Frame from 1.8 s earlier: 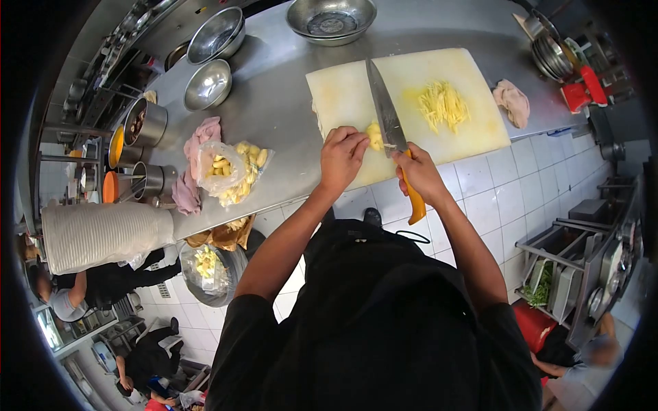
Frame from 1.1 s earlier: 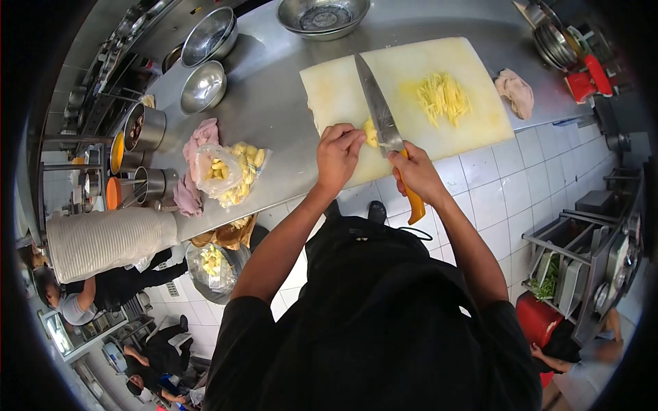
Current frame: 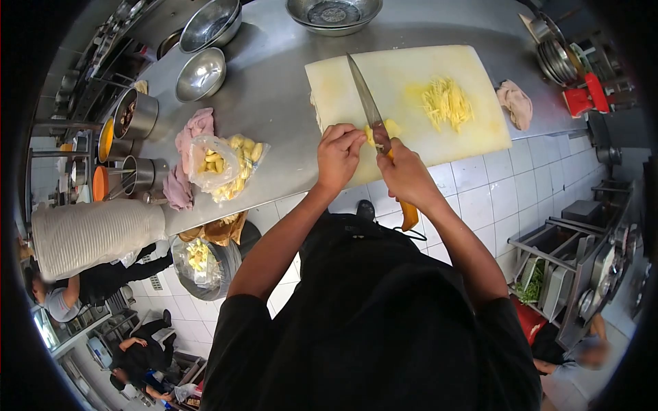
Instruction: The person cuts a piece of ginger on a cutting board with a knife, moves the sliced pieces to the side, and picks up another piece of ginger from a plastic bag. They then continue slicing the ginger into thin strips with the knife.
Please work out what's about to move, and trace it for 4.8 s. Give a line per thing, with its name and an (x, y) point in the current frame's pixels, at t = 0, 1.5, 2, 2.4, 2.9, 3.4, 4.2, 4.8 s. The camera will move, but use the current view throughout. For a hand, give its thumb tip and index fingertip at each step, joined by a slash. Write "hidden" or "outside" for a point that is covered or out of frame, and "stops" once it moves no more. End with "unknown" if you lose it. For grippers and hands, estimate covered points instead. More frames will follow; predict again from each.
chef's knife with orange handle: (378, 132) (400, 135) (405, 139) (405, 148) (385, 163) (391, 168) (379, 159) (385, 160)
right hand: (382, 155)/(385, 152) (404, 156)/(404, 164) (410, 164)/(412, 170) (411, 175)/(414, 182) (391, 185)/(397, 182) (395, 191)/(400, 186) (380, 183)/(388, 179) (388, 186)/(396, 185)

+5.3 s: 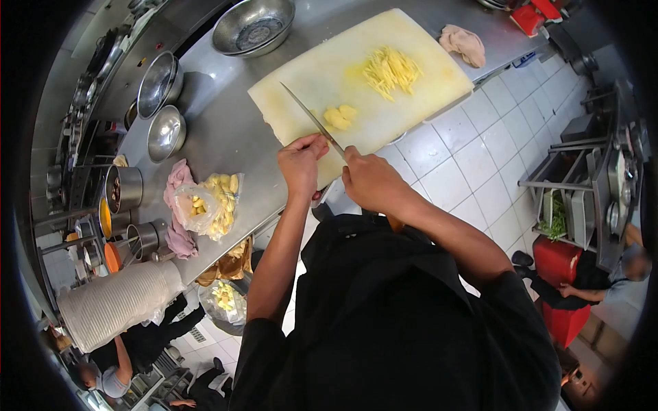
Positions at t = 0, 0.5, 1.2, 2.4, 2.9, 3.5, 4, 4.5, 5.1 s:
chef's knife with orange handle: (336, 146) (333, 142) (331, 140) (355, 111) (392, 106) (392, 109) (388, 124) (403, 122) (407, 138)
peeled ginger piece: (325, 138) (324, 136) (325, 137) (337, 123) (341, 114) (345, 119) (345, 122) (334, 122) (340, 120)
left hand: (320, 135)/(320, 135) (319, 135)/(318, 132) (321, 136)/(319, 134) (345, 137)/(329, 119) (351, 126)/(349, 115) (349, 125)/(344, 107) (337, 110)/(346, 97) (318, 123)/(315, 117) (332, 125)/(331, 118)
right hand: (346, 172)/(354, 165) (346, 165)/(353, 161) (344, 166)/(352, 160) (368, 135)/(372, 130) (402, 137)/(409, 134) (406, 145)/(410, 131) (413, 157)/(412, 138) (420, 155)/(422, 136) (422, 175)/(423, 154)

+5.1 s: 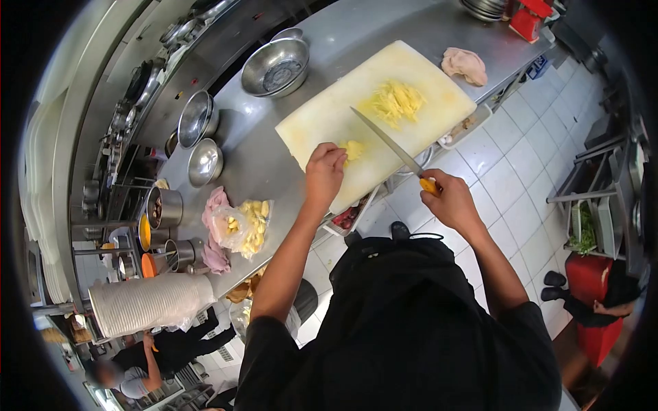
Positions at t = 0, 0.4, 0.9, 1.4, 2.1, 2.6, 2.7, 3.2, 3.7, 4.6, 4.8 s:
chef's knife with orange handle: (409, 162) (417, 180) (411, 189) (406, 180) (352, 136) (347, 132) (349, 132) (349, 136) (343, 132) (345, 137) (347, 137)
right hand: (425, 195)/(426, 176) (431, 209)/(430, 196) (428, 218)/(428, 202) (428, 215)/(424, 185) (371, 161)/(361, 131) (366, 154)/(353, 124) (367, 152)/(354, 123) (367, 159)/(354, 127) (359, 153)/(349, 120) (361, 156)/(347, 126) (362, 155)/(352, 127)

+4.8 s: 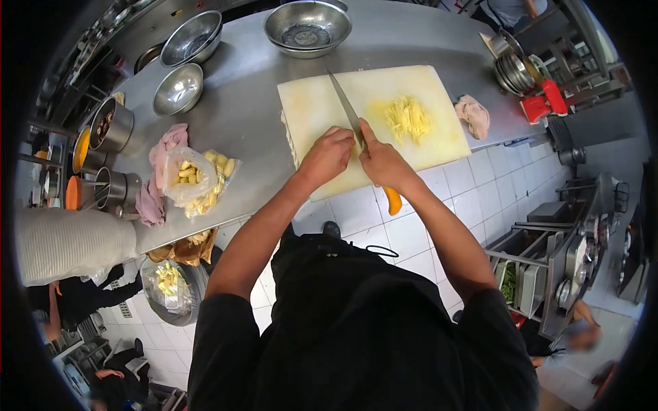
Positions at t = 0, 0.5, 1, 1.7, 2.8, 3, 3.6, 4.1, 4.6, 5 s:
left hand: (347, 147)/(353, 144) (346, 147)/(353, 144) (347, 148)/(354, 144) (335, 151)/(350, 144) stops
right hand: (366, 154)/(365, 122) (357, 152)/(361, 118) (356, 151)/(361, 118) (361, 154)/(363, 119) (359, 149)/(359, 115) (360, 157)/(359, 123) (362, 158)/(362, 125) (365, 152)/(364, 119) (366, 164)/(366, 127) (359, 171)/(362, 131)

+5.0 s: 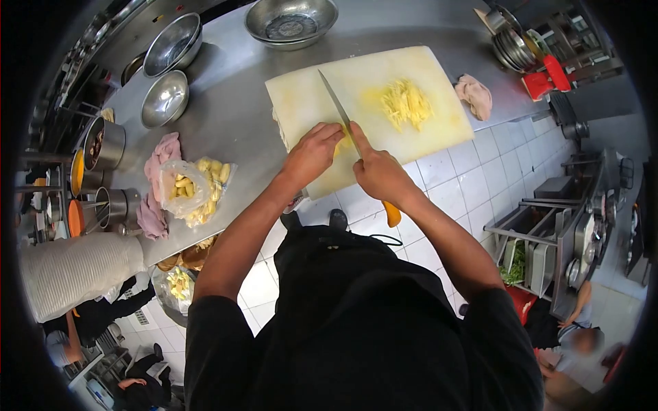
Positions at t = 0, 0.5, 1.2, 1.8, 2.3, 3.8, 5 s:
chef's knife with orange handle: (351, 130) (356, 140) (347, 131) (346, 132) (355, 149) (350, 140) (348, 138)
right hand: (358, 166)/(358, 124) (368, 170)/(362, 127) (357, 164)/(355, 122) (357, 166)/(355, 125) (366, 184)/(363, 140) (362, 168)/(355, 128) (360, 169)/(355, 129)

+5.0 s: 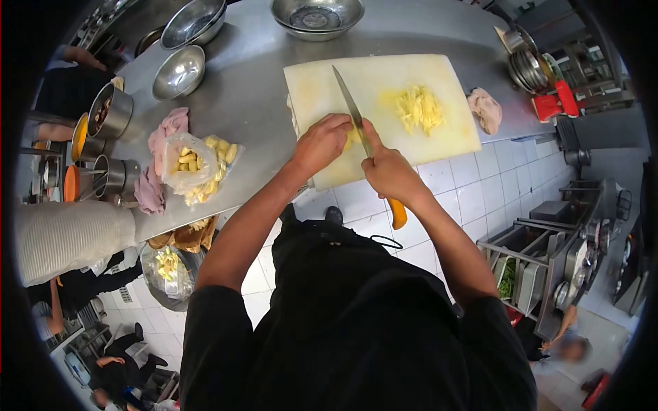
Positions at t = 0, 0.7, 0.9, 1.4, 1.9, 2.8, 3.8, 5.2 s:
chef's knife with orange handle: (362, 133) (360, 134) (357, 129) (357, 127) (354, 113) (355, 121) stops
right hand: (370, 164)/(370, 125) (367, 166)/(368, 127) (366, 160)/(364, 119) (363, 157)/(365, 120) (360, 140)/(360, 101) (362, 149)/(361, 111) (363, 137)/(363, 101) (359, 145)/(360, 108)

